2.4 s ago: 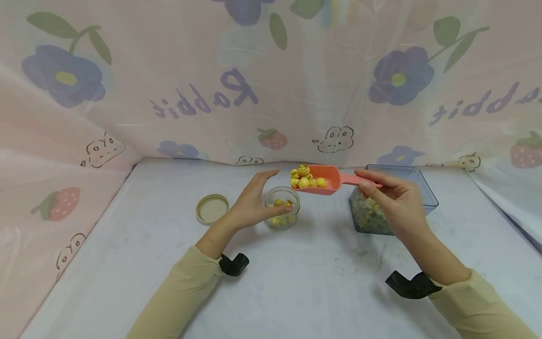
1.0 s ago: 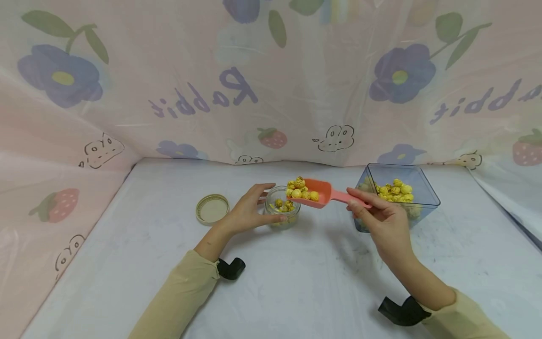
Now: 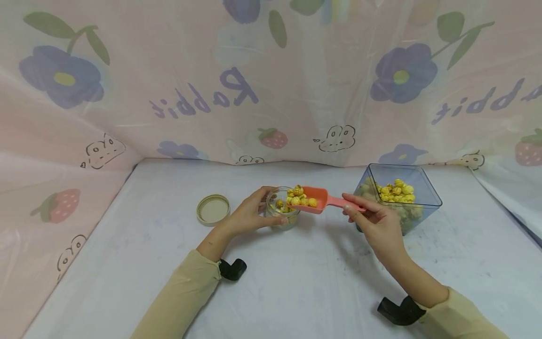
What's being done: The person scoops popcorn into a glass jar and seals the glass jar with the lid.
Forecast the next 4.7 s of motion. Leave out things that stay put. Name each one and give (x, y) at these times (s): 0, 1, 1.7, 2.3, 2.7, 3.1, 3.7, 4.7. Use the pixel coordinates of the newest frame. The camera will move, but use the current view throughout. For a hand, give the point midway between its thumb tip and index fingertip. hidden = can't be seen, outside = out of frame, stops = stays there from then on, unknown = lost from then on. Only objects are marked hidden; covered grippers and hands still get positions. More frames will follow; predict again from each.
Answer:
pink plastic scoop: (320, 200) (321, 198) (321, 195) (332, 187) (343, 179) (355, 174) (376, 169) (415, 175)
left hand: (284, 205) (284, 208) (284, 208) (286, 207) (286, 202) (294, 197) (312, 187) (353, 183)
right hand: (349, 203) (349, 199) (349, 196) (364, 190) (379, 185) (391, 181) (414, 179) (454, 183)

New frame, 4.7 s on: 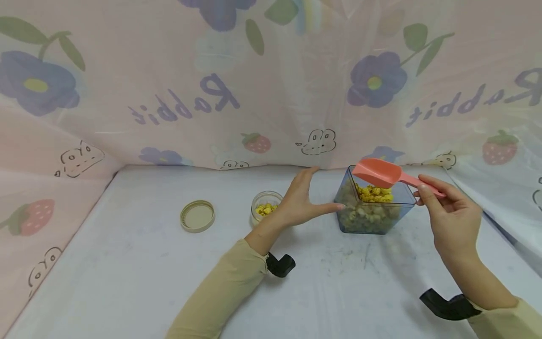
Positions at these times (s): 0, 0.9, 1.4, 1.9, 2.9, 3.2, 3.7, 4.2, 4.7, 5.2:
pink plastic scoop: (390, 175) (406, 178) (403, 179) (398, 182) (381, 185) (380, 184) (379, 182) (376, 185) (386, 180) (387, 179)
left hand: (333, 185) (357, 188) (364, 185) (366, 185) unknown
right hand: (425, 182) (441, 183) (438, 182) (432, 184) (407, 180) (407, 180) (404, 179) (404, 182) (414, 178) (415, 179)

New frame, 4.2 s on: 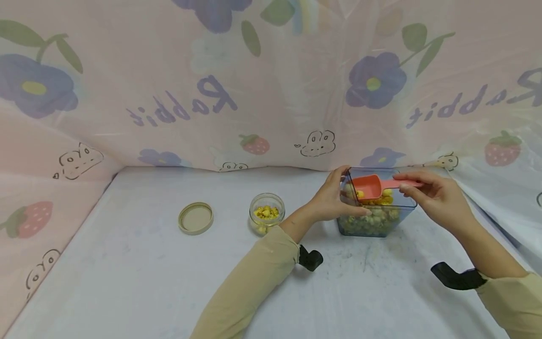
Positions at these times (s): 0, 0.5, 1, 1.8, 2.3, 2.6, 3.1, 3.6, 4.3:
pink plastic scoop: (375, 186) (386, 182) (387, 181) (395, 178) (388, 176) (383, 175) (368, 173) (348, 177) (325, 183)
left hand: (364, 187) (363, 187) (362, 187) (363, 188) (351, 188) (332, 185) (315, 188) (294, 191) (272, 200)
right hand: (404, 184) (414, 180) (415, 181) (427, 180) (420, 178) (416, 177) (400, 177) (381, 180) (357, 186)

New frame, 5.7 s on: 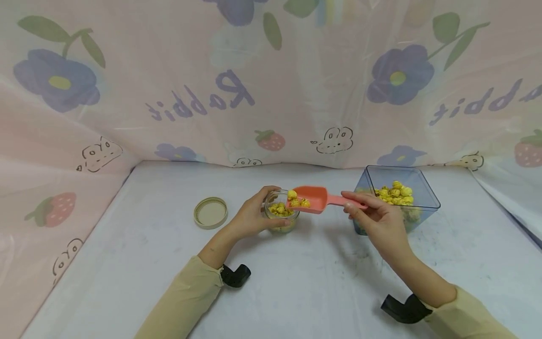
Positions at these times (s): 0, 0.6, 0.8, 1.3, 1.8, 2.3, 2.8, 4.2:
pink plastic scoop: (319, 200) (320, 198) (319, 198) (318, 196) (316, 195) (315, 196) (319, 194) (357, 181)
left hand: (287, 207) (287, 207) (287, 208) (287, 208) (287, 208) (286, 208) (287, 207) (319, 191)
right hand: (349, 202) (348, 199) (347, 198) (345, 197) (342, 195) (340, 195) (346, 196) (391, 187)

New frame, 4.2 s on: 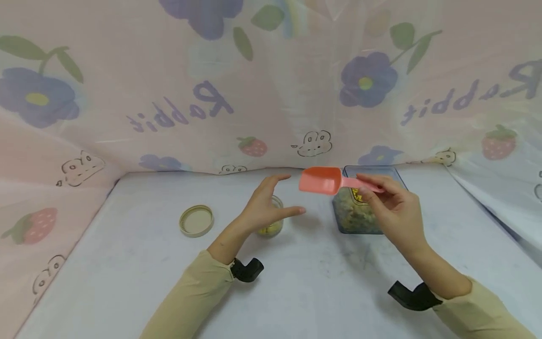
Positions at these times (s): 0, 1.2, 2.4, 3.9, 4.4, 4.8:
pink plastic scoop: (333, 181) (389, 170) (409, 175) (407, 180) (393, 187) (387, 190)
left hand: (300, 193) (346, 187) (365, 183) stops
right hand: (363, 185) (423, 178) (446, 171) (425, 167) (416, 179) (414, 186)

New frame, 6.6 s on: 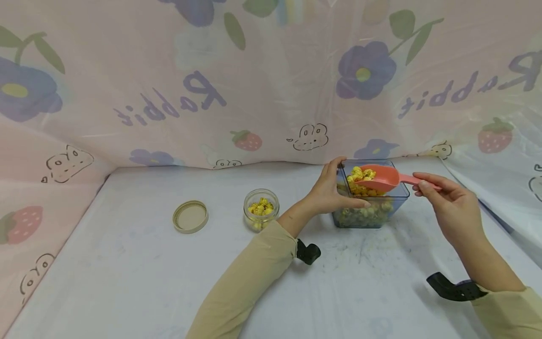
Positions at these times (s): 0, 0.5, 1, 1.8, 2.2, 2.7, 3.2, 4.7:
pink plastic scoop: (390, 178) (395, 174) (393, 170) (371, 165) (356, 165) (333, 169) (314, 178) (290, 198)
left hand: (360, 178) (361, 178) (358, 175) (330, 171) (312, 172) (286, 174) (268, 188) (262, 206)
right hand: (420, 178) (428, 176) (426, 170) (405, 165) (388, 164) (365, 168) (344, 177) (318, 195)

